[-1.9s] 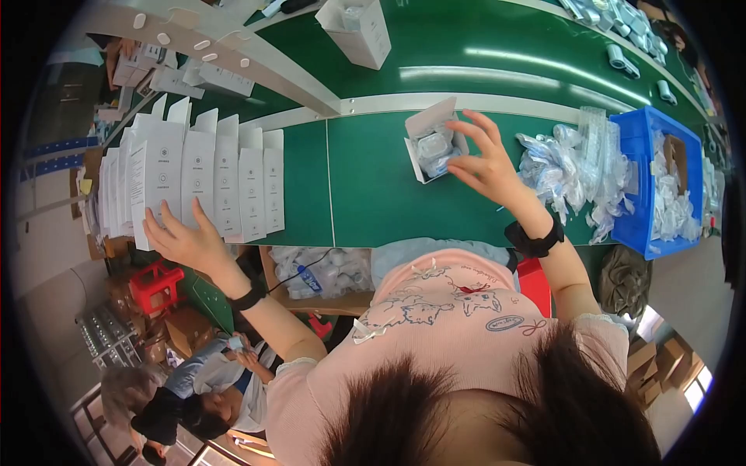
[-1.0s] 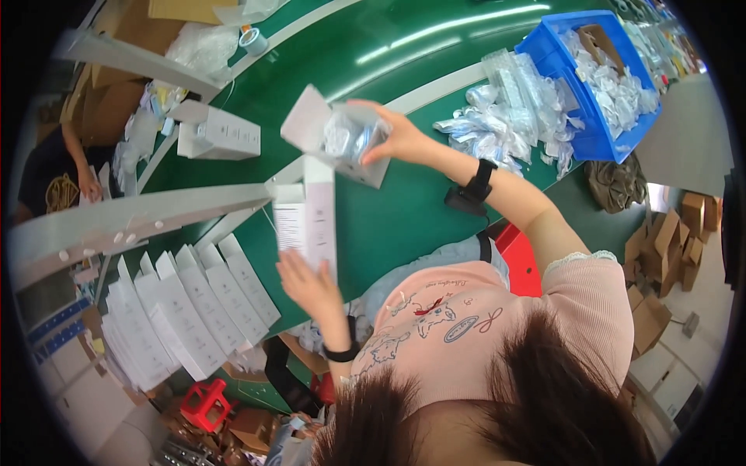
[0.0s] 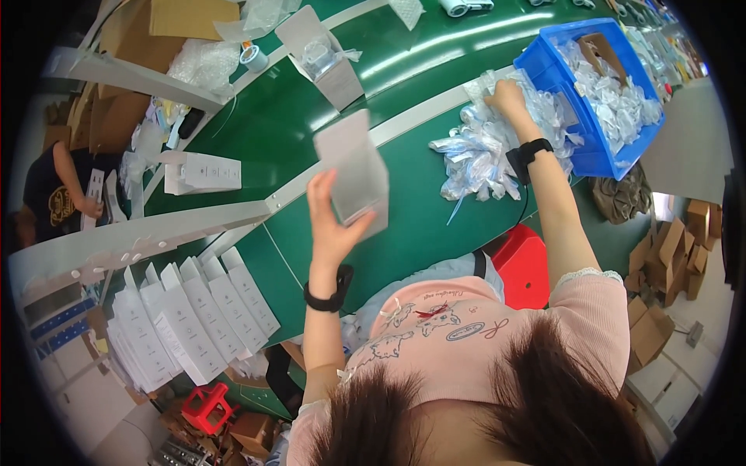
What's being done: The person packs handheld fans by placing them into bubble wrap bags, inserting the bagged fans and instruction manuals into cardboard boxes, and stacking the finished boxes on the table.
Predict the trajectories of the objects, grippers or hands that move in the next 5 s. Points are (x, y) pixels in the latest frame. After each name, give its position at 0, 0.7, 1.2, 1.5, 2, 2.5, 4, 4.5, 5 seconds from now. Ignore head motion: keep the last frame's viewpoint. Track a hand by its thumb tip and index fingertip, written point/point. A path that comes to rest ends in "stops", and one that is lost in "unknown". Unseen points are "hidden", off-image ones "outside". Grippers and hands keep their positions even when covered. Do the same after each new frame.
white cardboard box: (353, 175) (380, 188) (358, 192) (362, 196) (361, 196) (354, 198) (301, 58) stops
white cardboard box: hidden hidden hidden (187, 336) (187, 336) (187, 336) (341, 249) (355, 252) (373, 220)
bubble-wrapped handheld fan: (492, 99) (431, 119) (362, 188) (370, 197) (366, 196) hidden hidden hidden hidden
bubble-wrapped handheld fan: hidden (396, 62) (396, 62) (396, 62) (396, 62) (396, 62) (396, 62) (260, 103) (323, 155)
small accessory packet: hidden hidden hidden (477, 114) (432, 123) (367, 193) hidden hidden hidden
left hand: (366, 210)/(331, 169) (399, 188)/(354, 172) (387, 202)/(334, 205) (383, 216)/(332, 199) (354, 195)/(344, 195) (350, 187)/(342, 188) (366, 290)/(338, 263) (359, 246)/(344, 217) (376, 216)/(338, 198)
right hand: (490, 99)/(502, 84) (451, 93)/(474, 62) (415, 184)/(401, 166) (477, 102)/(464, 89) (445, 121)/(447, 96) (383, 214)/(367, 202) (348, 37)/(351, 6) (277, 94)/(286, 57) (372, 113)/(396, 80)

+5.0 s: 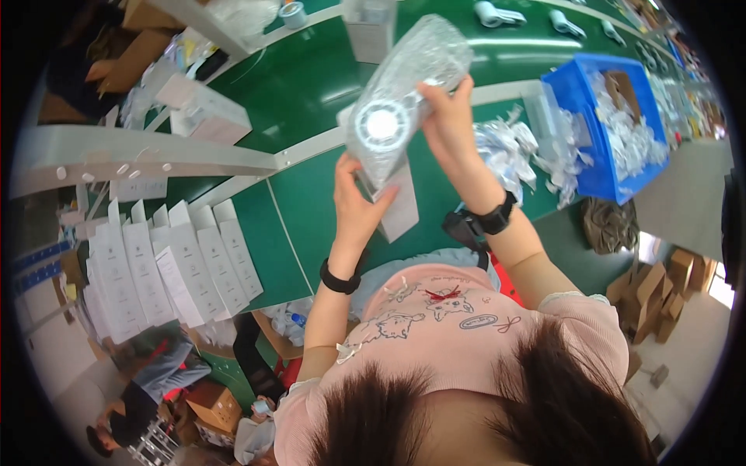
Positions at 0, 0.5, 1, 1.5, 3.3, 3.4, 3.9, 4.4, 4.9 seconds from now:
white cardboard box: (390, 192) (413, 182) (410, 166) (411, 169) (414, 11) (414, 11) (380, 17) stops
white cardboard box: hidden hidden hidden hidden (336, 210) (340, 212) (350, 218) (351, 178) (397, 188)
bubble-wrapped handheld fan: (406, 93) (439, 120) (405, 166) (407, 168) hidden hidden hidden hidden hidden
bubble-wrapped handheld fan: hidden hidden hidden hidden (356, 56) (356, 56) (343, 71) (398, 73) (420, 112)
small accessory packet: hidden hidden hidden (493, 123) (437, 6) (439, 8) (416, 13) hidden hidden
left hand: (395, 189)/(361, 163) (422, 173)/(385, 153) (415, 192)/(378, 179) (392, 175)/(382, 170) (354, 254)/(321, 223) (355, 251)/(323, 220) (351, 216)/(331, 183) (367, 195)/(331, 164) (416, 186)/(369, 165)
right hand: (423, 85)/(446, 63) (447, 131)/(459, 90) (522, 126)/(526, 110) (505, 136)/(498, 116) (418, 18)/outside (420, 19)/outside (335, 60)/(349, 28) (395, 57)/(409, 11) (420, 124)/(467, 84)

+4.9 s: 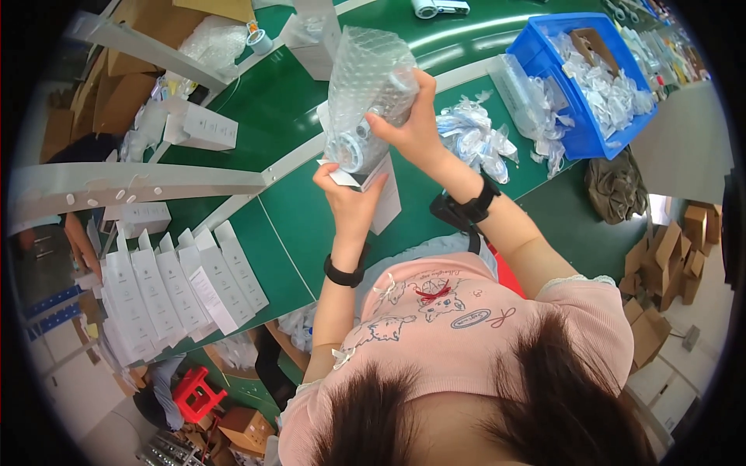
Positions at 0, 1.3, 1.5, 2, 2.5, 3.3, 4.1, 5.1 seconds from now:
white cardboard box: (367, 181) (352, 153) (350, 150) (344, 157) (327, 165) (354, 15) (240, 87) (240, 87)
white cardboard box: (219, 289) (219, 289) (219, 289) (219, 289) (219, 289) (315, 241) (290, 224) (351, 151)
bubble-wrapped handheld fan: (367, 103) (362, 155) (360, 151) hidden hidden hidden hidden hidden
bubble-wrapped handheld fan: hidden hidden hidden (331, 84) (331, 84) (331, 84) (295, 117) (361, 158)
small accessory packet: hidden (467, 115) (468, 113) (339, 171) (357, 162) (373, 4) hidden hidden
left hand: (386, 176)/(336, 163) (372, 183)/(336, 169) (362, 176)/(348, 169) (332, 156)/(327, 159) (296, 179)/(279, 174) (331, 266)/(294, 242) (312, 239)/(271, 210) (381, 177)/(334, 169)
right hand: (370, 114)/(405, 66) (473, 118)/(473, 101) (473, 119)/(474, 107) (374, 164)/(362, 157) (375, 182)/(355, 165) (361, 24)/outside (293, 106)/(291, 67) (415, 121)/(403, 88)

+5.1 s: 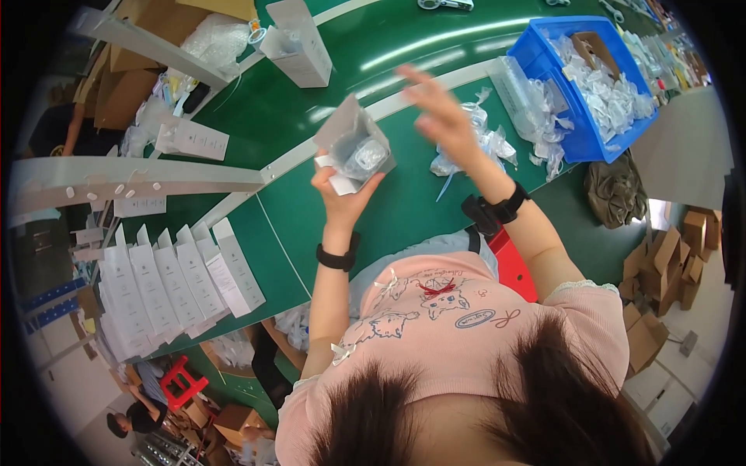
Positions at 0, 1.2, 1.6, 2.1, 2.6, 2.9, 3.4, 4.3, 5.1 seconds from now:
white cardboard box: (353, 149) (357, 146) (374, 144) (377, 38) (383, 30) (277, 70) stops
white cardboard box: (234, 273) (234, 273) (234, 273) (276, 257) (312, 253) (310, 235) (340, 154) (390, 152) (383, 165)
bubble-wrapped handheld fan: (516, 99) (516, 99) (516, 99) (516, 99) (516, 99) (516, 99) (511, 95) (404, 106) (382, 171)
small accessory packet: hidden (364, 155) (374, 146) (370, 31) (363, 19) hidden hidden hidden hidden
left hand: (383, 175)/(336, 166) (349, 152)/(342, 159) (264, 200)/(245, 195) (302, 270)/(263, 251) (313, 250)/(291, 239) (308, 241)/(278, 226) (347, 180)/(296, 146) (417, 162)/(372, 141) (377, 177)/(368, 173)
right hand: (418, 121)/(407, 88) (391, 176)/(374, 163) (394, 164)/(381, 115) (357, 68)/(368, 27) (356, 43)/(384, 5) (401, 62)/(410, 32) (506, 90)/(511, 70) (405, 105)/(416, 78) (455, 107)/(456, 92)

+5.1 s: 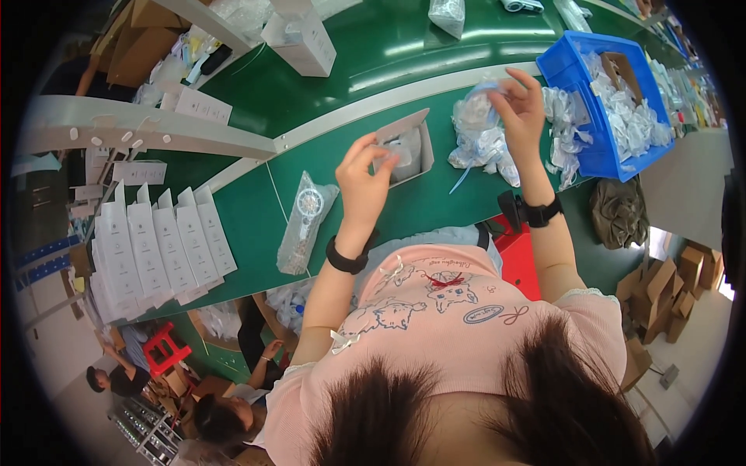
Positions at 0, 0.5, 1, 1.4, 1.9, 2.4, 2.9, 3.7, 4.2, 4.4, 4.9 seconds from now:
white cardboard box: (402, 149) (410, 146) (416, 146) (385, 41) (366, 24) (237, 66) (237, 66) (237, 66) (237, 66) (237, 66) hidden
white cardboard box: hidden hidden hidden hidden hidden hidden hidden (111, 285) (141, 272) stops
white cardboard box: hidden hidden hidden hidden (121, 256) (121, 256) (121, 256) (121, 256) (121, 256) (121, 256) (136, 249)
stack of white boxes: (161, 248) (161, 248) (161, 248) (161, 248) (161, 248) (161, 248) (161, 248) (161, 248) (161, 248) (161, 248) (177, 243)
bubble-wrapped handheld fan: (304, 224) (304, 224) (304, 224) (346, 176) (357, 161) stops
small accessory packet: (478, 107) (407, 162) (415, 151) (381, 49) hidden hidden hidden hidden hidden hidden hidden
left hand: (395, 159)/(386, 155) (392, 149)/(384, 147) (331, 214)/(297, 179) (361, 198)/(343, 183) (237, 305)/(236, 305) (152, 309)/(156, 307) (132, 303)/(134, 301) (122, 312)/(116, 317) (136, 319)/(130, 320) (135, 317)/(137, 312) (145, 299)/(148, 291)
right hand: (483, 101)/(486, 86) (421, 181)/(403, 170) (424, 174)/(431, 113) (374, 79)/(387, 38) (365, 58)/(385, 20) (304, 175)/(286, 161) (283, 200)/(270, 196) (279, 204)/(268, 203) (274, 207)/(263, 207) (268, 203)/(254, 197) (214, 217)/(225, 208)

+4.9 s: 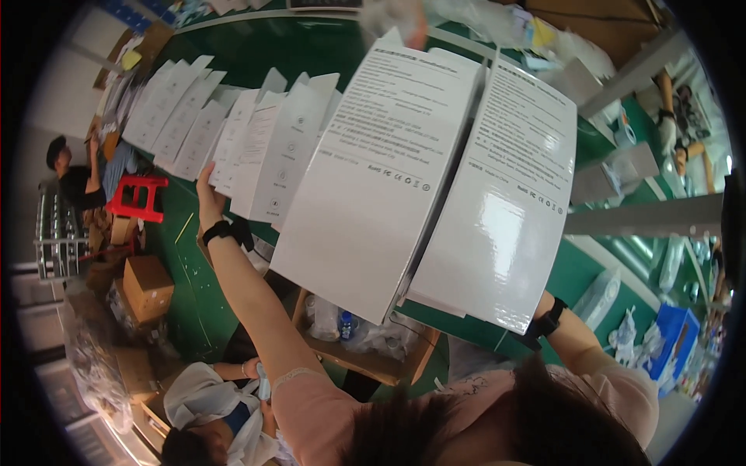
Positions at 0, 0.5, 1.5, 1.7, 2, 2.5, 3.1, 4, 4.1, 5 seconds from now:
white cardboard box: (280, 151) (354, 192) hidden hidden hidden hidden hidden hidden hidden hidden
white cardboard box: (501, 198) (608, 257) hidden (680, 407) hidden (685, 348) (620, 308) (647, 314) (651, 314) (662, 328)
stack of white boxes: (390, 186) (478, 236) (532, 267) stops
bubble-wrapped handheld fan: hidden hidden (626, 251) (626, 251) (626, 251) (581, 200) (616, 306) (616, 306) (616, 306) hidden
bubble-wrapped handheld fan: hidden hidden (645, 192) (645, 192) (645, 192) (645, 192) (645, 192) (648, 314) stops
bubble-wrapped handheld fan: hidden (672, 261) (672, 261) (672, 261) (672, 261) (672, 261) (672, 261) (672, 261) (672, 261) (658, 281)
left hand: (209, 169)/(219, 162) (249, 206)/(260, 197) unknown
right hand: (488, 226)/(474, 215) (546, 252)/(527, 240) (594, 383)/(627, 384) (608, 423)/(625, 436) (648, 329)/(666, 311) (587, 230)/(597, 195) (604, 162)/(602, 140) (642, 307)/(647, 303) (646, 293)/(651, 289) (674, 293)/(676, 283)

